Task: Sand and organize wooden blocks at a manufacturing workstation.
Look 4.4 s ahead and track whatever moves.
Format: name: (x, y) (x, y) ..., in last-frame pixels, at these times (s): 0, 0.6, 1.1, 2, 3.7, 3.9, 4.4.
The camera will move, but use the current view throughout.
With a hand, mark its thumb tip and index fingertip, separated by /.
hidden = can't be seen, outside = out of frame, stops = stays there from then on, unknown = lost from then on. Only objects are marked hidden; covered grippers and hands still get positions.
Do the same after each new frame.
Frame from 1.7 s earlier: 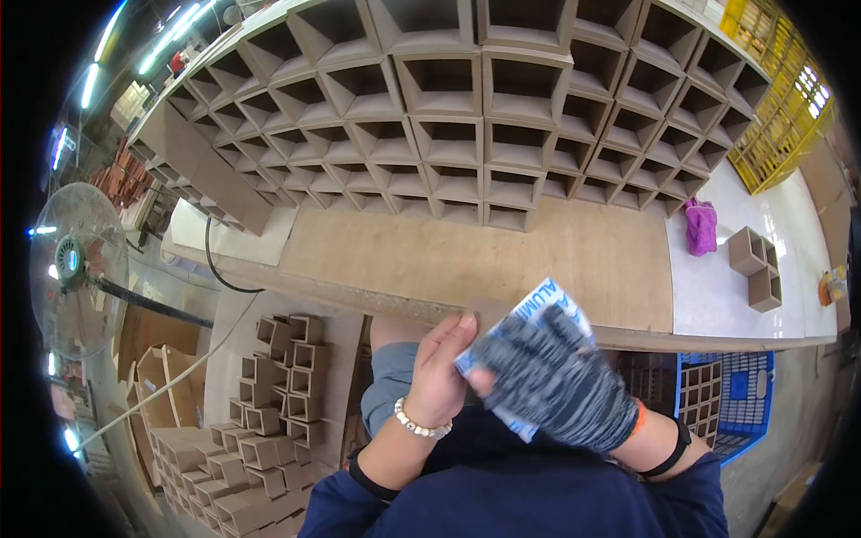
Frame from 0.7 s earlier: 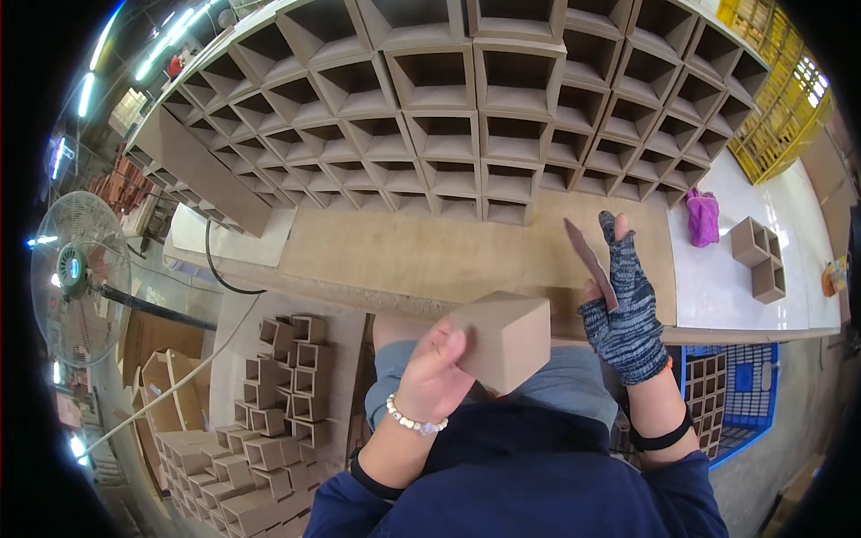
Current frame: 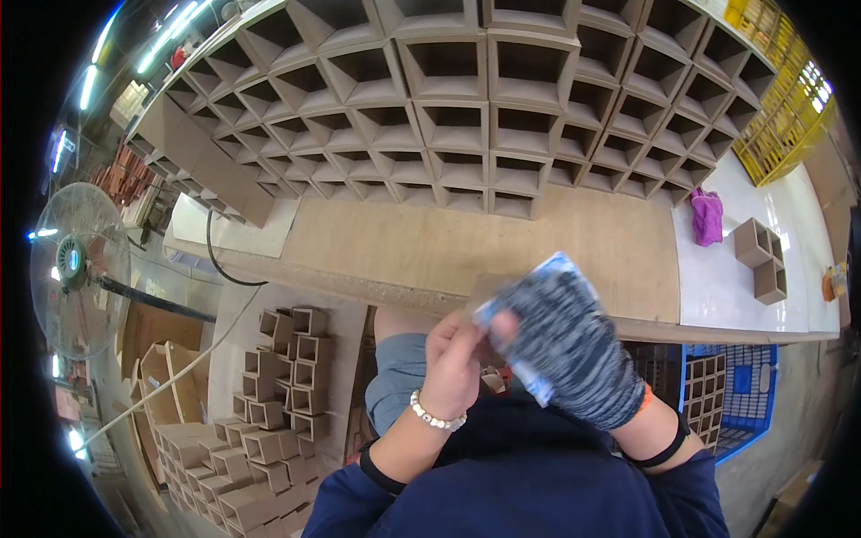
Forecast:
sandpaper sheet, maroon with blue-and-white back: (535, 323) (577, 260) (571, 272) (544, 322) (562, 375) (567, 375) (561, 389)
hollow square wooden block: (495, 320) (521, 340) (517, 346) (504, 339) (539, 300) (547, 301) (571, 295)
left hand: (468, 320)/(487, 309) (475, 312)/(491, 310) (468, 311)/(501, 307) (465, 310)/(484, 311) (521, 346)/(507, 272) (530, 353)/(511, 278) (533, 347)/(512, 317)
right hand: (536, 322)/(509, 284) (552, 279)/(538, 252) (557, 286)/(549, 248) (538, 356)/(513, 322) (552, 376)/(538, 350) (564, 382)/(551, 352) (545, 383)/(535, 353)

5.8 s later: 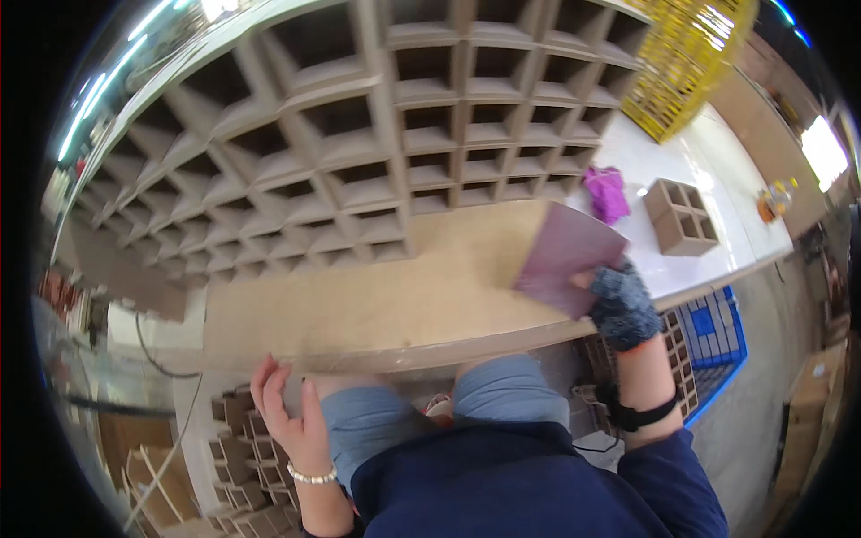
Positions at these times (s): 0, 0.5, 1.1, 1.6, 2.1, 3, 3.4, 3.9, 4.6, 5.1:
sandpaper sheet, maroon with blue-and-white back: (569, 260) (421, 349) (394, 325) (377, 316) (369, 312) (387, 313) (398, 318) (410, 328) (473, 345) (531, 217)
bunch of hollow wooden blocks: (682, 218) (682, 218) (680, 226) (731, 369) (670, 423) (684, 406) (745, 272) (691, 200) (703, 201) (703, 201)
left hand: (308, 386)/(284, 369) (407, 371)/(405, 356) (379, 338)/(377, 322) (362, 323)/(362, 312) (354, 319)/(354, 308) (371, 323)/(371, 310) (384, 328)/(384, 317) (402, 339)/(400, 329) (459, 359)/(459, 353) (394, 374)/(396, 368)
right hand: (582, 278)/(574, 249) (651, 236)/(664, 187) (688, 237)/(684, 217) (729, 375)/(739, 363) (668, 426)/(679, 414) (684, 410)/(694, 403) (752, 285)/(759, 266) (697, 201)/(689, 185) (509, 396)/(489, 363) (533, 245)/(531, 231)

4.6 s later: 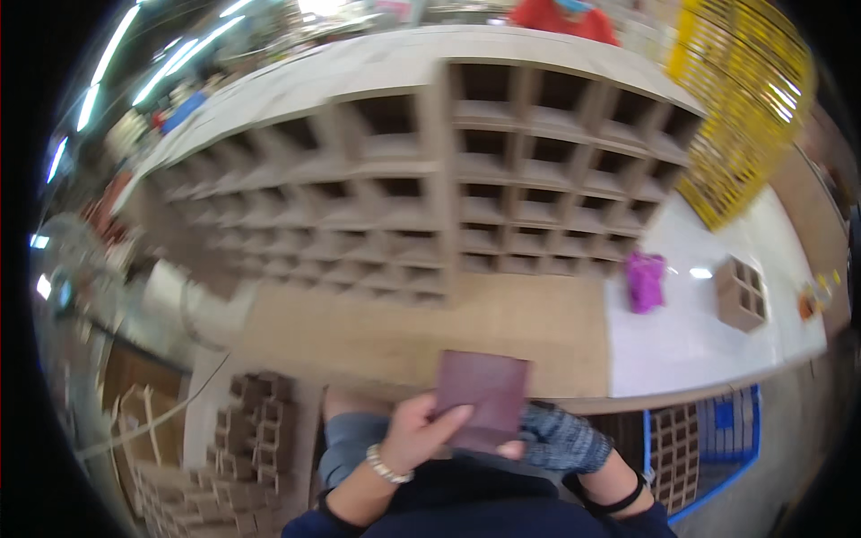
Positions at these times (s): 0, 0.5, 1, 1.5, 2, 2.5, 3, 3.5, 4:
sandpaper sheet, maroon with blue-and-white back: (482, 399) (566, 293) (446, 380) (357, 412) (402, 409) (528, 327) (508, 339) (510, 352) (518, 385)
hollow square wooden block: hidden hidden hidden hidden hidden hidden (259, 391) (291, 397) (468, 391)
left hand: (466, 409)/(469, 403) (406, 406)/(409, 401) (320, 451)/(314, 420) (342, 445)/(331, 427) (372, 427)/(387, 419) (247, 384)/(243, 384) (261, 391)/(262, 395) (299, 421)/(302, 411) (474, 433)/(474, 423)
right hand: (499, 452)/(492, 419) (562, 320)/(565, 306) (422, 428)/(431, 399) (382, 450)/(375, 411) (421, 431)/(415, 386) (531, 321)/(518, 315) (524, 342)/(506, 327) (516, 372)/(518, 344) (491, 406)/(488, 362)

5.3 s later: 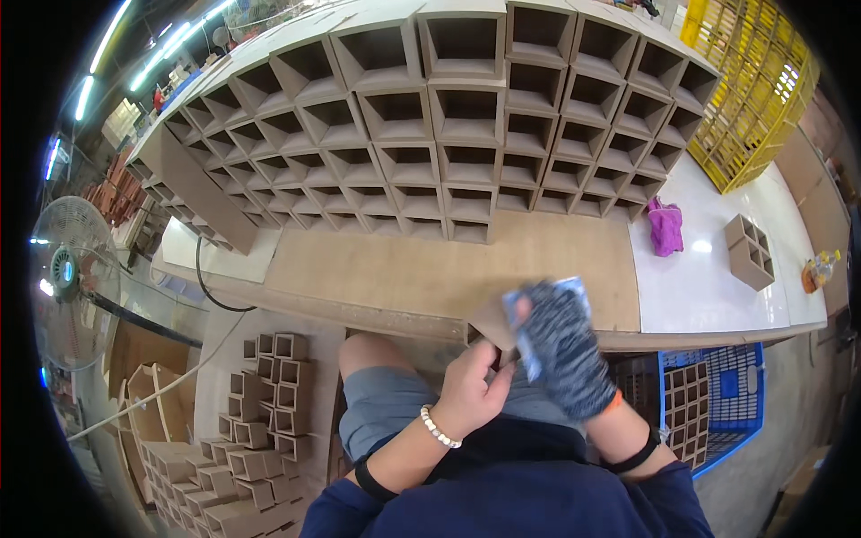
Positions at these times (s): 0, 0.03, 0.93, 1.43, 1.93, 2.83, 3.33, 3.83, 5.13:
sandpaper sheet, maroon with blue-and-white back: (545, 324) (558, 310) (511, 331) (569, 277) (525, 318) (520, 328) (573, 281) (535, 302) (509, 316)
hollow square wooden block: (498, 327) (503, 328) (481, 315) (485, 310) (471, 308) (481, 307) (467, 323) (475, 314) (465, 310)
left hand: (517, 369)/(506, 356) (515, 367)/(505, 353) (499, 364)/(497, 329) (500, 352)/(490, 342) (491, 349)/(482, 340) (500, 352)/(493, 342) (465, 333)/(462, 321) (497, 356)/(488, 317) (487, 352)/(478, 328)
right hand: (530, 332)/(516, 298) (546, 320)/(531, 287) (500, 339)/(492, 299) (552, 282)/(547, 251) (521, 318)/(514, 280) (500, 340)/(489, 291) (592, 297)/(572, 247) (515, 313)/(504, 272) (501, 326)/(491, 283)

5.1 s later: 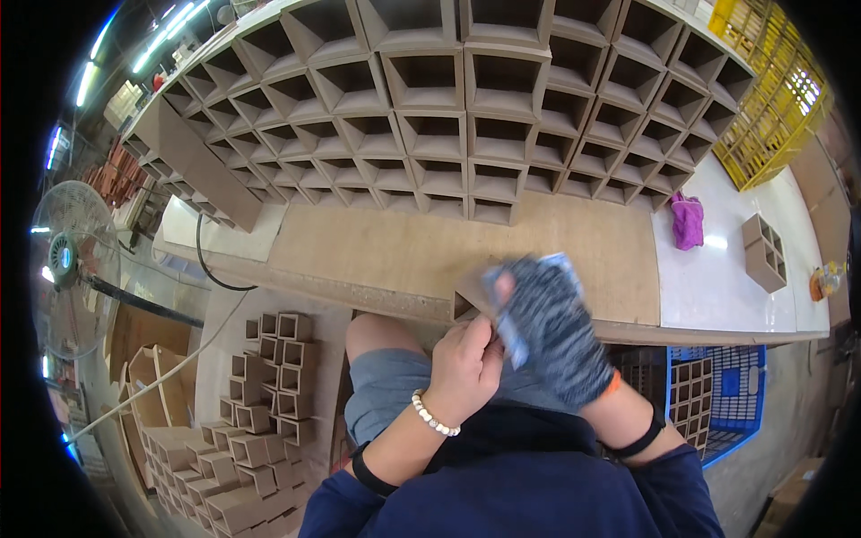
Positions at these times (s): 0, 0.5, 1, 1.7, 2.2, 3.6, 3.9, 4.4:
sandpaper sheet, maroon with blue-and-white back: (530, 304) (593, 256) (536, 319) (544, 288) (548, 288) (547, 287) (545, 287) (557, 293)
hollow square wooden block: (484, 296) (482, 292) (489, 288) (501, 278) (505, 267) (502, 267) (499, 267) (507, 266)
left hand: (505, 341)/(498, 316) (494, 334)/(487, 312) (505, 341)/(500, 318) (500, 318)/(502, 290) outside outside outside (495, 325)/(482, 293)
right hand: (521, 314)/(513, 269) (602, 280)/(591, 225) (506, 327)/(494, 282) (529, 310)/(506, 273) (533, 299)/(507, 268) (533, 293)/(502, 266) (534, 293)/(501, 266) (568, 301)/(541, 247)

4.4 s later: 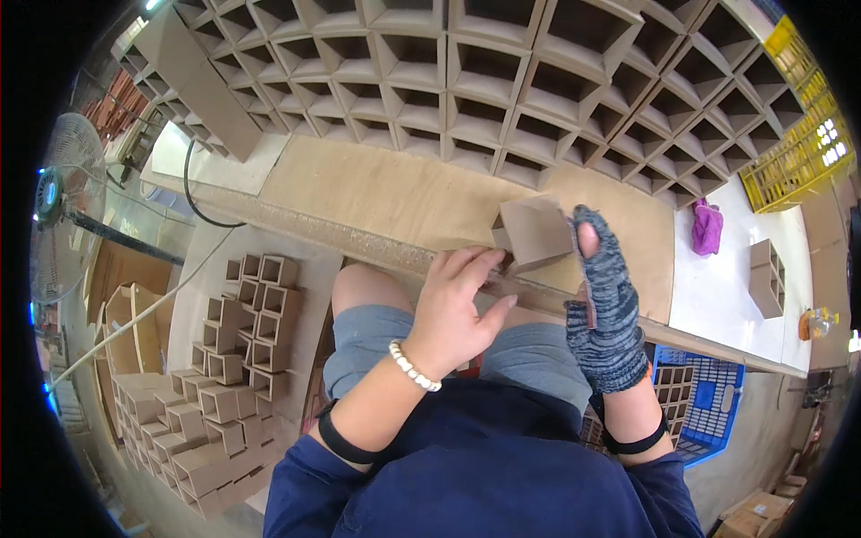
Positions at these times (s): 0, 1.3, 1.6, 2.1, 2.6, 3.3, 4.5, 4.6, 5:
sandpaper sheet, maroon with blue-and-white back: (584, 273) (561, 286) (555, 296) (594, 260) (554, 294) (538, 290) (582, 284) (551, 300) (559, 278)
hollow square wooden block: (533, 234) (499, 269) (494, 272) (508, 283) (495, 282) (494, 271) (501, 274) stops
left hand: (508, 297)/(500, 259) (516, 306)/(514, 286) (500, 301)/(500, 276) (505, 315)/(502, 293) (504, 322)/(498, 304) (513, 318)/(508, 307) (511, 316)/(503, 319) (509, 316)/(503, 323) (511, 313)/(517, 286)
right hand: (589, 284)/(580, 220) (541, 304)/(532, 258) (541, 317)/(528, 276) (573, 270)/(578, 232) (548, 296)/(540, 252) (518, 312)/(513, 257) (548, 309)/(544, 264) (532, 327)/(521, 279) (540, 293)/(533, 250)

